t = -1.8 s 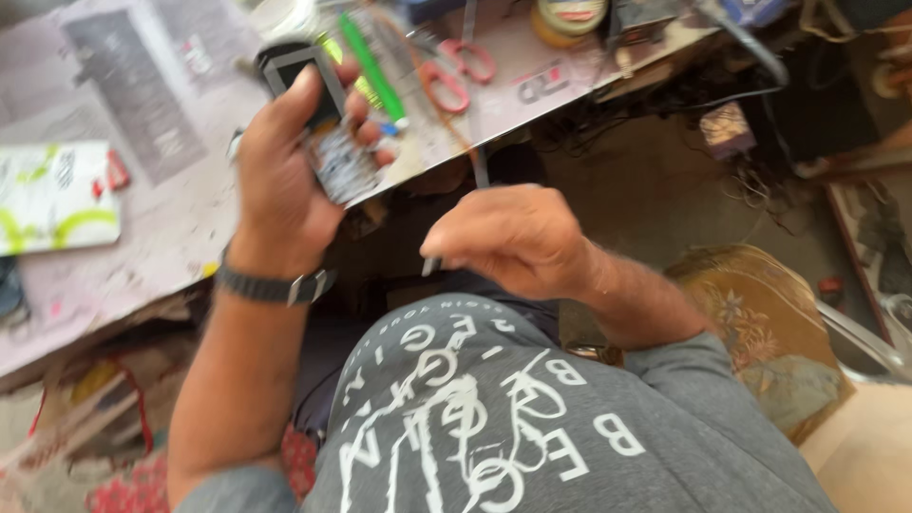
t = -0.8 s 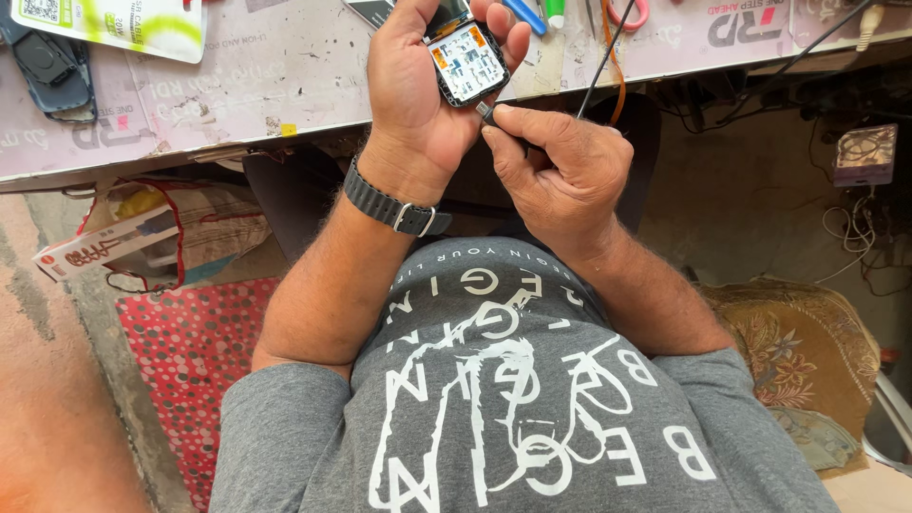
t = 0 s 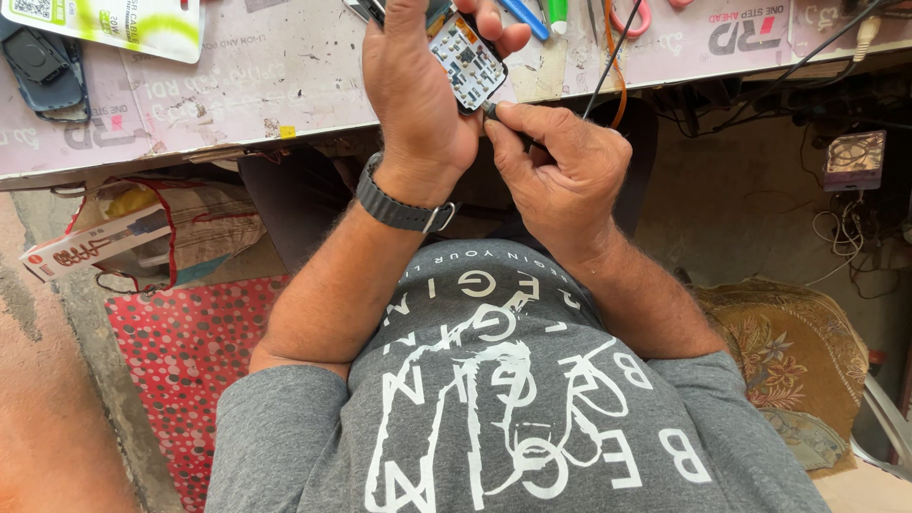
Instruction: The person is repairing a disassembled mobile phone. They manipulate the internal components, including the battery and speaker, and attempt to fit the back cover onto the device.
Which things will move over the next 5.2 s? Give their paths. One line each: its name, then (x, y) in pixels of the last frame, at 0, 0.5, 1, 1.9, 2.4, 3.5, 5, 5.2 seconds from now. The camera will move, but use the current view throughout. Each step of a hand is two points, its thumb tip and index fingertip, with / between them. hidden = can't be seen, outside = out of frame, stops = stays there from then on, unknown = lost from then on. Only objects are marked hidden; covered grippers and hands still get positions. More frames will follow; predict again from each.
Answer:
disassembled black mobile phone: (459, 48) (471, 50) (476, 50) (482, 36) (487, 44) (493, 35) (498, 21) (506, 10)
black charging cable: (596, 88) (595, 84) (596, 83) (610, 54) (609, 60) (613, 58) (617, 15) (621, 8)
left hand: outside/(451, 2) outside/(463, 13) outside/(474, 14) (404, 7)/outside (411, 11)/(518, 11) outside/(519, 30) outside outside
right hand: (494, 122)/(508, 110) (491, 124)/(506, 111) (492, 122)/(508, 113) (492, 131)/(552, 89) (494, 133)/(551, 91) (500, 123)/(558, 79) (539, 103)/(560, 51) (547, 97)/(567, 52)

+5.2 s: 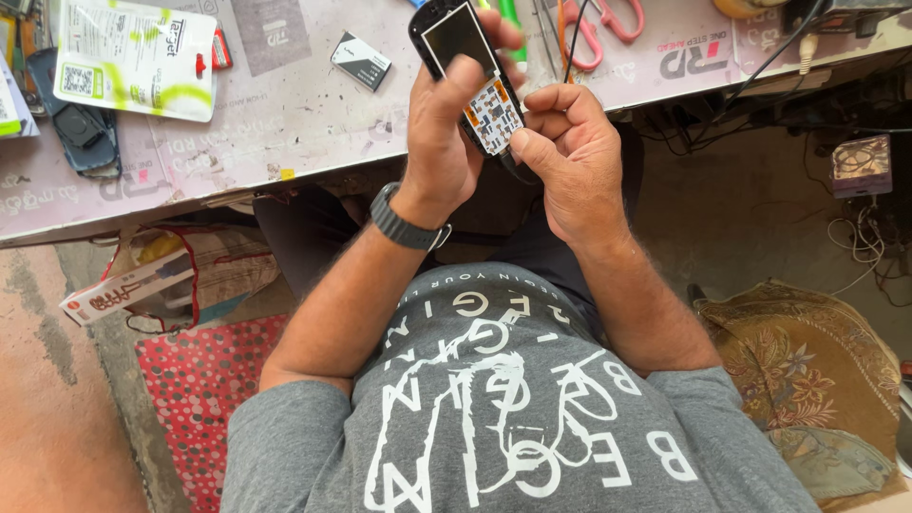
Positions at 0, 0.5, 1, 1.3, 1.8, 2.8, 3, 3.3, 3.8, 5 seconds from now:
disassembled black mobile phone: (467, 71) (464, 82) (461, 87) (459, 80) (448, 76) (464, 76) (463, 74) (461, 83) (468, 86) (471, 70)
black charging cable: (571, 60) (569, 65) (563, 72) (554, 66) (567, 68) (570, 58) (571, 58) (564, 92) (566, 95) (564, 82)
left hand: (466, 55)/(497, 9) (488, 98)/(479, 67) (489, 96)/(482, 61) (491, 93)/(480, 58) (485, 92)/(468, 48) (501, 96)/(494, 57) (501, 93)/(492, 54) (493, 98)/(480, 60) (504, 104)/(490, 59) (512, 99)/(506, 49)
right hand: (518, 136)/(532, 98) (509, 152)/(530, 89) (505, 155)/(518, 96) (503, 151)/(513, 96) (499, 152)/(511, 97) (511, 149)/(521, 98) (502, 158)/(529, 96) (493, 162)/(523, 148) (500, 154)/(516, 151) (511, 143)/(529, 143)

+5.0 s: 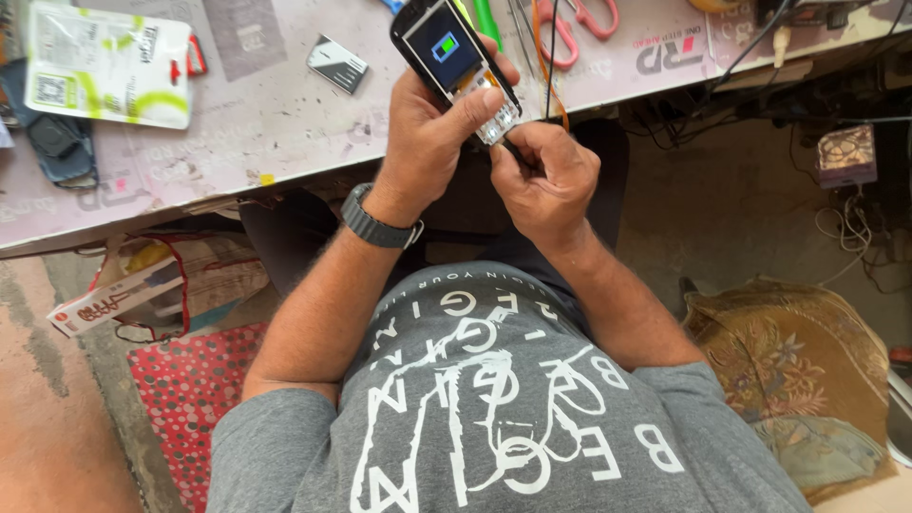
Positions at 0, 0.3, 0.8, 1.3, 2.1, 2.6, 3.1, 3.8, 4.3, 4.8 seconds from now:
disassembled black mobile phone: (456, 68) (415, 70) (405, 127) (382, 129) (367, 139) (310, 137) (344, 134) (366, 133) (365, 132) (373, 136)
black charging cable: (550, 80) (537, 113) (623, 20) stops
left hand: (498, 97)/(491, 48) (456, 94)/(447, 50) (426, 165)/(408, 80) (379, 161)/(381, 96) (375, 172)/(369, 112) (320, 158)/(309, 108) (330, 142)/(349, 109) (362, 147)/(360, 99) (364, 146)/(360, 101) (371, 158)/(372, 121)
right hand: (498, 142)/(516, 142) (515, 138)/(539, 129) (475, 103)/(482, 54) (398, 111)/(391, 82) (397, 152)/(387, 55) (508, 67)/(505, 48) (385, 141)/(381, 94) (384, 150)/(381, 120) (381, 160)/(372, 126) (394, 182)/(379, 137)

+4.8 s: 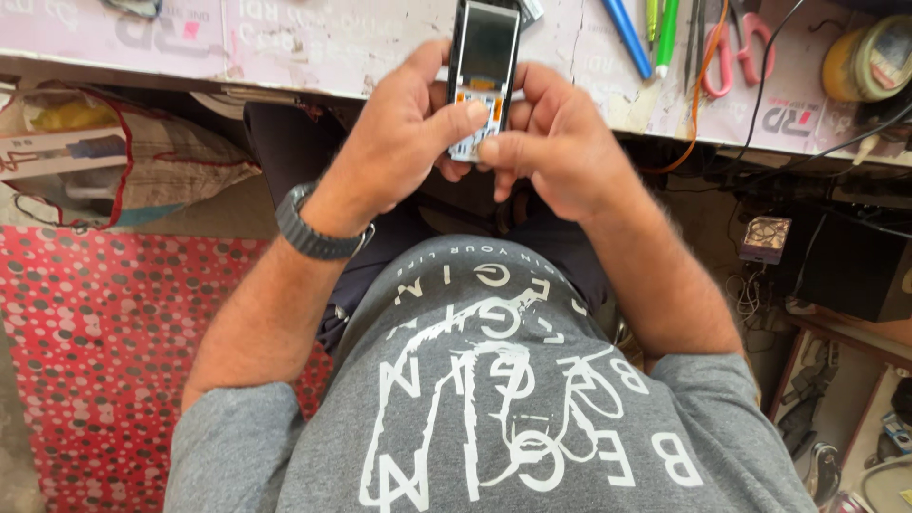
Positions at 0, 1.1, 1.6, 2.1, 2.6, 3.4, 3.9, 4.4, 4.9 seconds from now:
disassembled black mobile phone: (483, 83) (478, 144) (479, 141) (490, 143) (480, 139) (476, 140) (475, 143) (485, 157) (486, 173)
small round phone speaker: hidden hidden hidden hidden (505, 149) (499, 158) (499, 159) (500, 162) (485, 152)
left hand: (477, 107)/(483, 65) (476, 167)/(483, 127) (474, 169)/(478, 125) (476, 181)/(470, 129) (471, 178)/(466, 129) (467, 184)/(465, 133) (469, 183)/(439, 115) (478, 188)/(474, 168) (482, 198)/(478, 185)
right hand: (490, 143)/(480, 86) (493, 155)/(515, 100) (495, 156)/(517, 105) (493, 153)/(528, 133) (501, 156)/(528, 144) (500, 164)/(523, 157) (498, 170)/(523, 157) (508, 187)/(521, 164) (521, 184)/(518, 165)

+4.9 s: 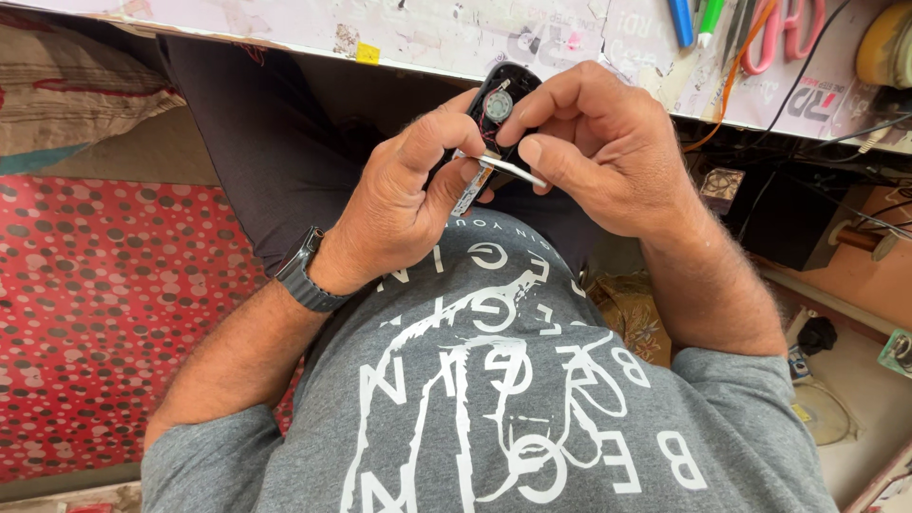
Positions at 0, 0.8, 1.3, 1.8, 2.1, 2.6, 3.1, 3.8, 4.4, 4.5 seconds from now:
disassembled black mobile phone: (494, 131) (475, 131) (477, 130) (482, 141) (473, 150) (472, 156) (463, 155) (460, 139) (471, 154) (475, 151)
small round phone speaker: (497, 105) (479, 87) (489, 89) hidden hidden hidden hidden (458, 93) hidden hidden
left hand: (489, 164)/(485, 148) (416, 184)/(434, 70) (459, 161)/(443, 65) (468, 151)/(478, 95) (468, 154)/(473, 116) (466, 148)/(487, 125) (457, 138)/(481, 113) (444, 132)/(468, 106) (464, 149)/(487, 108) (465, 149)/(486, 107)
right hand: (535, 147)/(532, 122) (461, 201)/(480, 170) (530, 97)/(545, 76) (518, 114)/(489, 88) (488, 113)/(480, 105) (503, 115)/(481, 124) (483, 134)/(473, 119) (490, 144)/(489, 130) (505, 119)/(482, 98) (497, 114)/(473, 101)

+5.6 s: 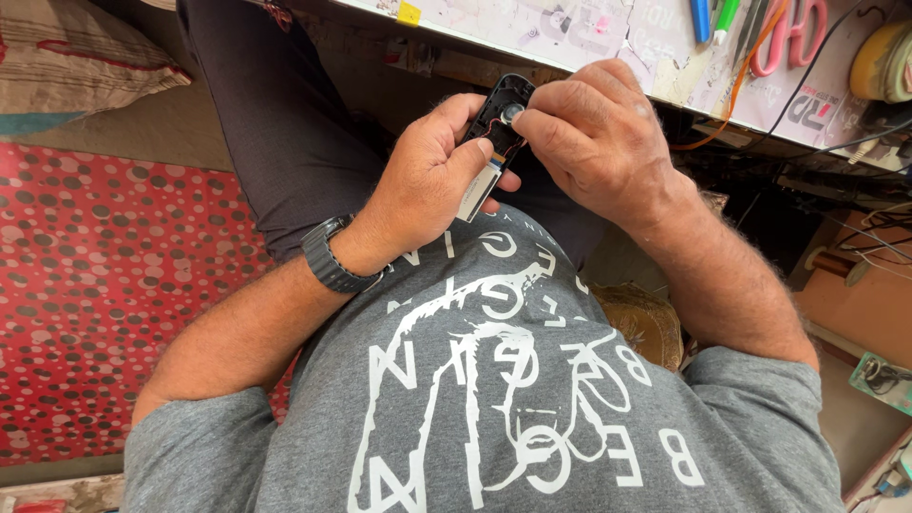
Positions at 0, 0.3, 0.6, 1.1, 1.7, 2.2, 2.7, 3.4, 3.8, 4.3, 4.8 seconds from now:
disassembled black mobile phone: (493, 145) (490, 143) (494, 145) (507, 151) (510, 153) (511, 154) (511, 157) (508, 155) stops
small round phone speaker: (513, 114) (507, 117) (511, 118) (522, 124) (526, 126) (524, 129) (520, 131) (523, 127) (507, 122) (514, 129) (515, 127)
left hand: (488, 136)/(510, 117) (486, 139)/(507, 116) (486, 142)/(510, 115) (497, 148)/(518, 120) (501, 150)/(525, 126) (501, 153)/(527, 127) (502, 154)/(525, 132) (498, 151)/(522, 126) (487, 142)/(511, 125) (492, 149)/(518, 133) (491, 146)/(519, 128)
right hand: (525, 131)/(521, 118) (524, 135)/(517, 124) (524, 130)/(533, 113) (532, 139)/(541, 87) (532, 144)/(535, 98) (537, 127)/(532, 105) (527, 129)/(523, 109) (536, 159)/(524, 137) (557, 133)/(559, 112) (527, 117)/(555, 101) (550, 118)/(554, 96)

